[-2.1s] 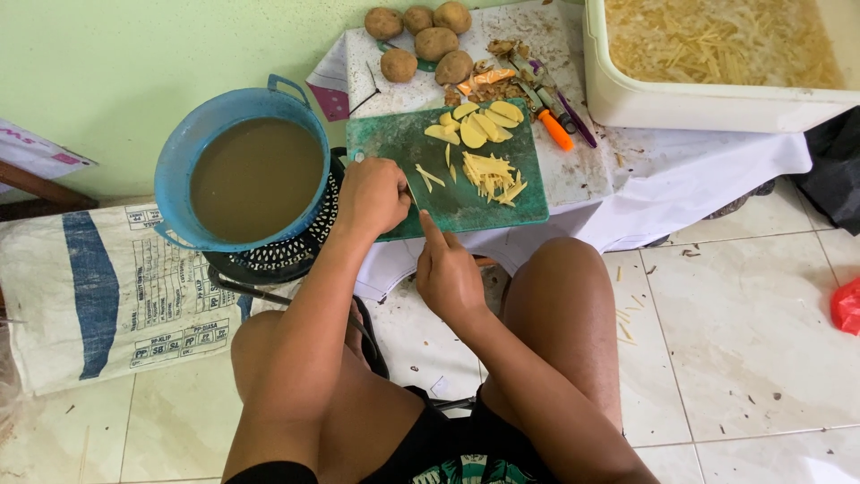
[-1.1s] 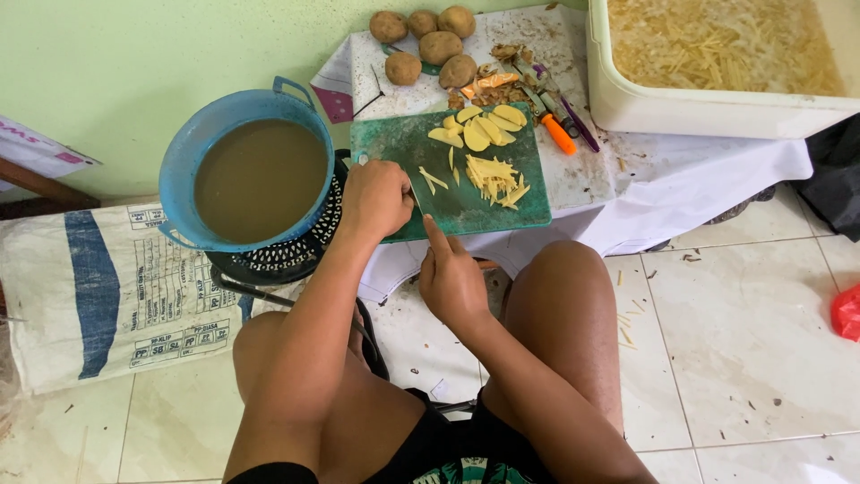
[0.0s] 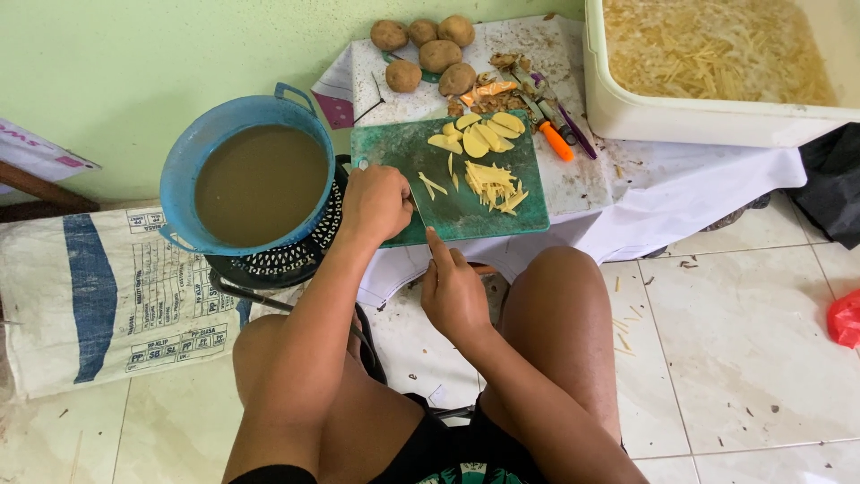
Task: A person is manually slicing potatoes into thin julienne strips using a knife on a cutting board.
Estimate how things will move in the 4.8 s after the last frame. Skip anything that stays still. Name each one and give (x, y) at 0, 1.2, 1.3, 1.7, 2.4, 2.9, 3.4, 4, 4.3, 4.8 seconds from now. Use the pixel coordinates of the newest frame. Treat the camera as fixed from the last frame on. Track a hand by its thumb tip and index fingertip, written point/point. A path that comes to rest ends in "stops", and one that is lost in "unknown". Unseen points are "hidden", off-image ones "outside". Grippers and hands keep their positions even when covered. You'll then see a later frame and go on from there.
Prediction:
kitchen knife: (423, 221) (424, 225) (426, 229) (425, 223) (443, 228) (427, 226) (423, 222) (419, 215) stops
right hand: (438, 264)/(430, 230) (437, 271)/(431, 235) (443, 278)/(434, 243) (441, 268)/(432, 234) (456, 273)/(450, 237) (444, 269)/(435, 236) (439, 265)/(431, 231) (431, 256)/(427, 219) stops

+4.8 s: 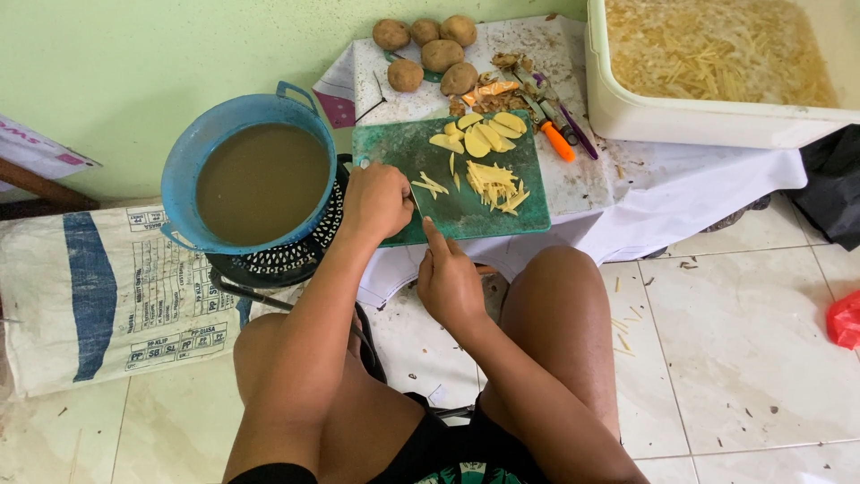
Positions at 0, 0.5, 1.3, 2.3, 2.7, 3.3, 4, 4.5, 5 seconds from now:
kitchen knife: (421, 214) (425, 225) (424, 219) (425, 223) (422, 216) (423, 223) (437, 226) (437, 221) (424, 224)
right hand: (434, 254)/(429, 220) (441, 272)/(433, 238) (437, 261)/(431, 228) (441, 268)/(434, 235) (437, 259)/(431, 224) (438, 266)/(431, 232) (450, 270)/(444, 238) (450, 266)/(442, 231) (439, 269)/(431, 236)

